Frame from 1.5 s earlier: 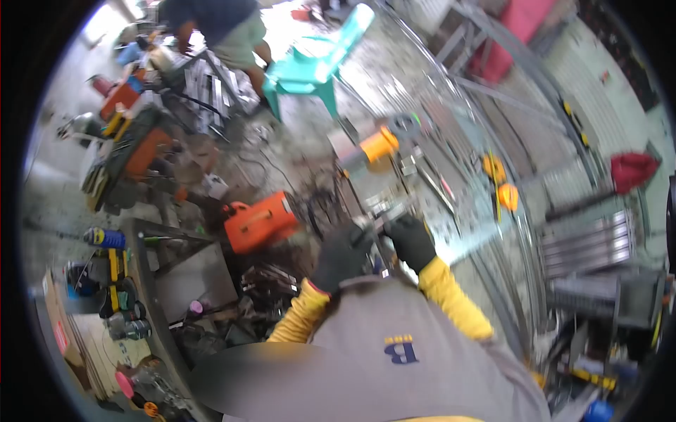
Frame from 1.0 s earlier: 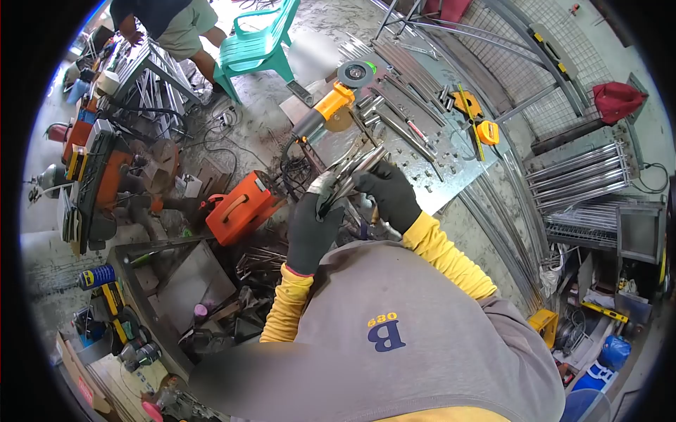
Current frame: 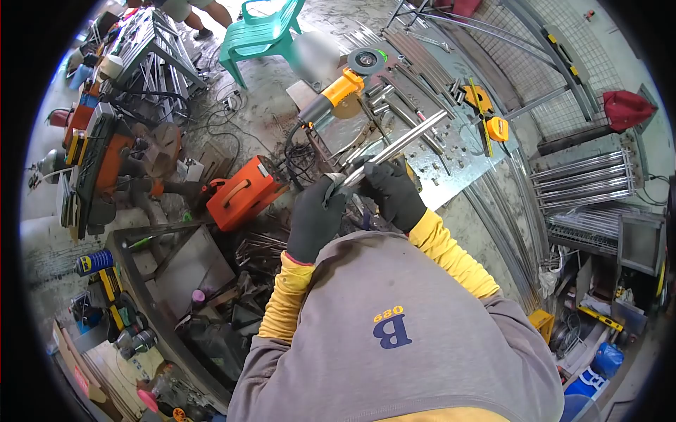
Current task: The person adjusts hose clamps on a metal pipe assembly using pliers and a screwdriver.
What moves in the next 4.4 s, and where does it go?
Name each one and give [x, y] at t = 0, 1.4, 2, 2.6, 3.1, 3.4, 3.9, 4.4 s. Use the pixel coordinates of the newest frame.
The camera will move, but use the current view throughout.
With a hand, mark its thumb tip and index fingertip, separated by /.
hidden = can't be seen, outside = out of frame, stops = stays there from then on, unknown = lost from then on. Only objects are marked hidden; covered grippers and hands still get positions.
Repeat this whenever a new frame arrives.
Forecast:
long steel tube: [393, 150] [361, 187] [358, 190] [365, 190] [382, 183] [367, 150] [358, 135] [372, 172]
short steel sleeve: hidden [388, 182] [394, 185] [389, 188] [387, 187] [365, 184] [357, 177] [432, 117]
left hand: [338, 192]/[341, 179] [319, 196]/[327, 184] [332, 209]/[337, 191] [334, 206]/[339, 187] [338, 210]/[344, 189] [347, 212]/[351, 194] [352, 218]/[355, 200] [324, 222]/[333, 209]
right hand: [369, 165]/[357, 171] [368, 200]/[369, 170] [373, 211]/[374, 172] [369, 212]/[371, 174] [366, 208]/[372, 178] [354, 199]/[360, 172] [352, 190]/[359, 168] [436, 116]/[429, 106]

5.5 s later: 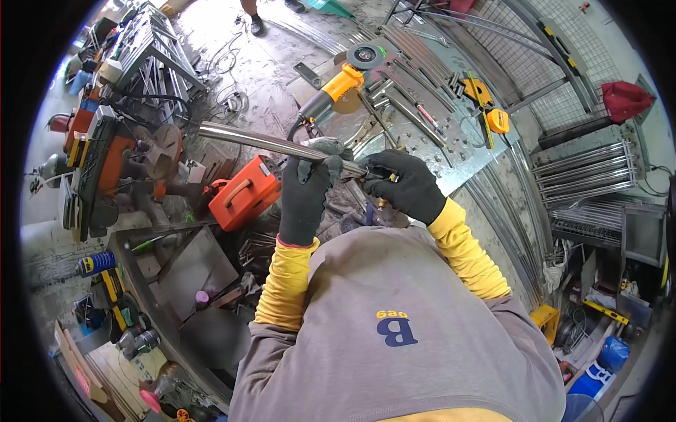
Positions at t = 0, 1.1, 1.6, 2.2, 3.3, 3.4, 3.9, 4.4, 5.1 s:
long steel tube: [277, 146] [311, 157] [223, 166] [257, 213] [446, 145] [457, 142] hidden hidden hidden
short steel sleeve: [370, 173] [379, 176] [458, 143] [481, 117] hidden hidden hidden hidden hidden
left hand: [332, 160]/[332, 148] [300, 151]/[315, 154] [206, 173]/[208, 155] [234, 215]/[242, 206] [346, 190]/[350, 177] [332, 197]/[337, 187] [317, 222]/[319, 215] [299, 237]/[301, 228] [290, 241]/[290, 232]
right hand: [368, 189]/[367, 163] [374, 187]/[374, 169] [454, 145]/[458, 134] [481, 121]/[486, 115] [433, 179]/[439, 168] [458, 163]/[465, 155] [443, 129]/[450, 119] [379, 105]/[368, 98] [379, 107]/[372, 103]

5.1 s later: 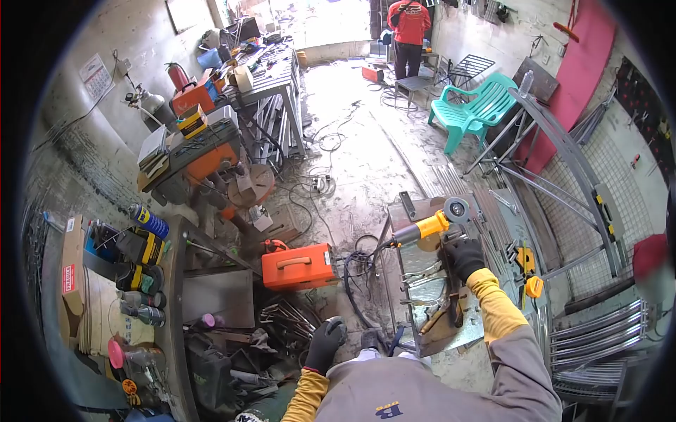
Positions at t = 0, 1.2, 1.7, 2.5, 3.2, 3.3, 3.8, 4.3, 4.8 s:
short steel sleeve: hidden hidden hidden [460, 255] [430, 302] [426, 302] [423, 307] [488, 324] [500, 317]
left hand: [342, 327]/[343, 321] [348, 326]/[350, 321] [348, 326]/[350, 320] [362, 322]/[359, 311] [423, 313]/[429, 291] [422, 310]/[428, 291] [419, 315]/[427, 294] [415, 316]/[415, 304] [423, 286]/[426, 266]
right hand: [451, 255]/[447, 250] [449, 258]/[447, 252] [454, 258]/[449, 253] [460, 255]/[462, 255] [443, 295]/[427, 293] [438, 296]/[424, 293] [439, 303]/[425, 295] [491, 326]/[487, 313] [504, 318]/[504, 306]

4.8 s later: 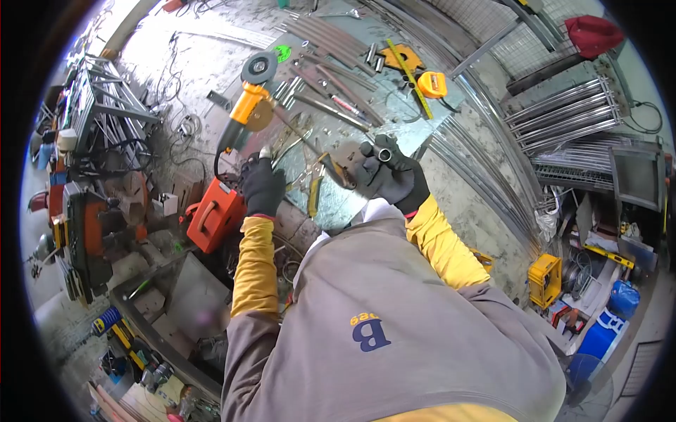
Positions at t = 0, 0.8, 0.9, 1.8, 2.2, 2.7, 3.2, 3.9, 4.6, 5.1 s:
short steel sleeve: [384, 155] [380, 129] [379, 131] [363, 143] stops
metal locking pliers: [278, 148] [266, 161] [265, 158] [274, 182] [328, 166] [327, 159] [327, 153] stops
left hand: [279, 169]/[266, 148] [269, 177]/[260, 168] [263, 188]/[259, 180] [303, 223]/[302, 210] [294, 185]/[293, 141] [286, 171]/[289, 126] [283, 160]/[283, 118] [280, 155]/[280, 129] [279, 152]/[281, 125] [286, 149]/[284, 135]
right hand: [391, 153]/[382, 138] [395, 125]/[385, 112] [395, 127]/[383, 114] [384, 144]/[365, 123] [380, 151]/[365, 126] [364, 165]/[357, 157] [369, 155]/[357, 147] [367, 158]/[354, 150] [359, 161]/[354, 148] [359, 160]/[357, 146]

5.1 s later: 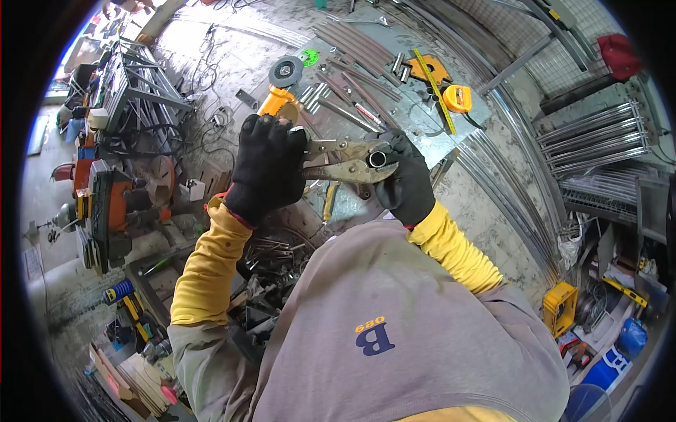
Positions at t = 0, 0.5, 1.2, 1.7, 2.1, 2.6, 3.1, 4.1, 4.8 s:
short steel sleeve: [377, 159] [374, 159] [374, 160] [370, 160] [372, 156] [371, 152] [358, 143] hidden hidden
metal locking pliers: [340, 162] [338, 165] [344, 174] [342, 175] [340, 172] [333, 168] [330, 161] [306, 159] [309, 163]
left hand: [298, 157]/[297, 143] [299, 171]/[296, 152] [320, 195]/[313, 164] [319, 194]/[311, 168] [308, 187]/[302, 159] [306, 181]/[299, 156] [304, 185]/[300, 159] [310, 169]/[299, 156] [311, 173]/[300, 157]
right hand: [368, 173]/[367, 159] [392, 152]/[378, 129] [368, 141]/[358, 145] [368, 143]/[359, 149] [373, 139]/[363, 142] [371, 132]/[363, 140] [349, 139]/[355, 100] [318, 160]/[315, 152] [319, 162]/[312, 152]

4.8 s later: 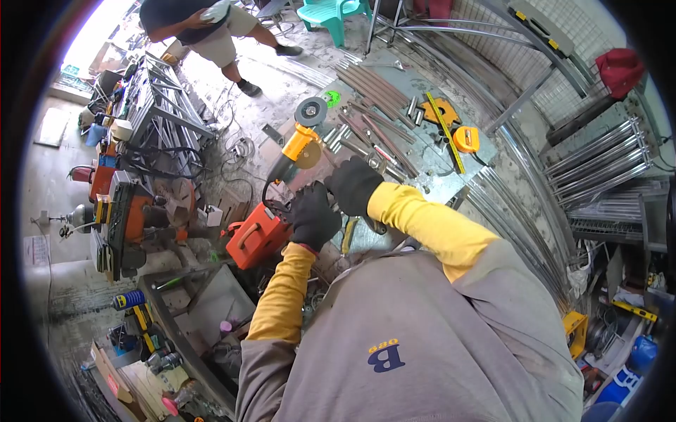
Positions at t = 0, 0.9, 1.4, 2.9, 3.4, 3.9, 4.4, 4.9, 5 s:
short steel sleeve: hidden [385, 188] [384, 196] [385, 192] [381, 194] [384, 196] [385, 197] [389, 204] [390, 203]
metal locking pliers: [332, 198] [346, 202] [344, 201] [349, 200] [345, 202] [347, 203] [349, 205] [353, 211] [354, 210]
left hand: [333, 208]/[323, 193] [305, 212]/[307, 177] [302, 201]/[310, 167] [313, 207]/[311, 172] [306, 210]/[304, 175] [301, 209]/[306, 179] [306, 213]/[306, 191] [312, 219]/[313, 193] [309, 217]/[313, 186]
right hand: [341, 198]/[335, 188] [390, 168]/[371, 169] [386, 184]/[369, 179] [387, 193]/[375, 176] [392, 181]/[371, 176] [398, 179]/[375, 176] [395, 184]/[374, 180] [382, 209]/[382, 197] [393, 206]/[378, 191]

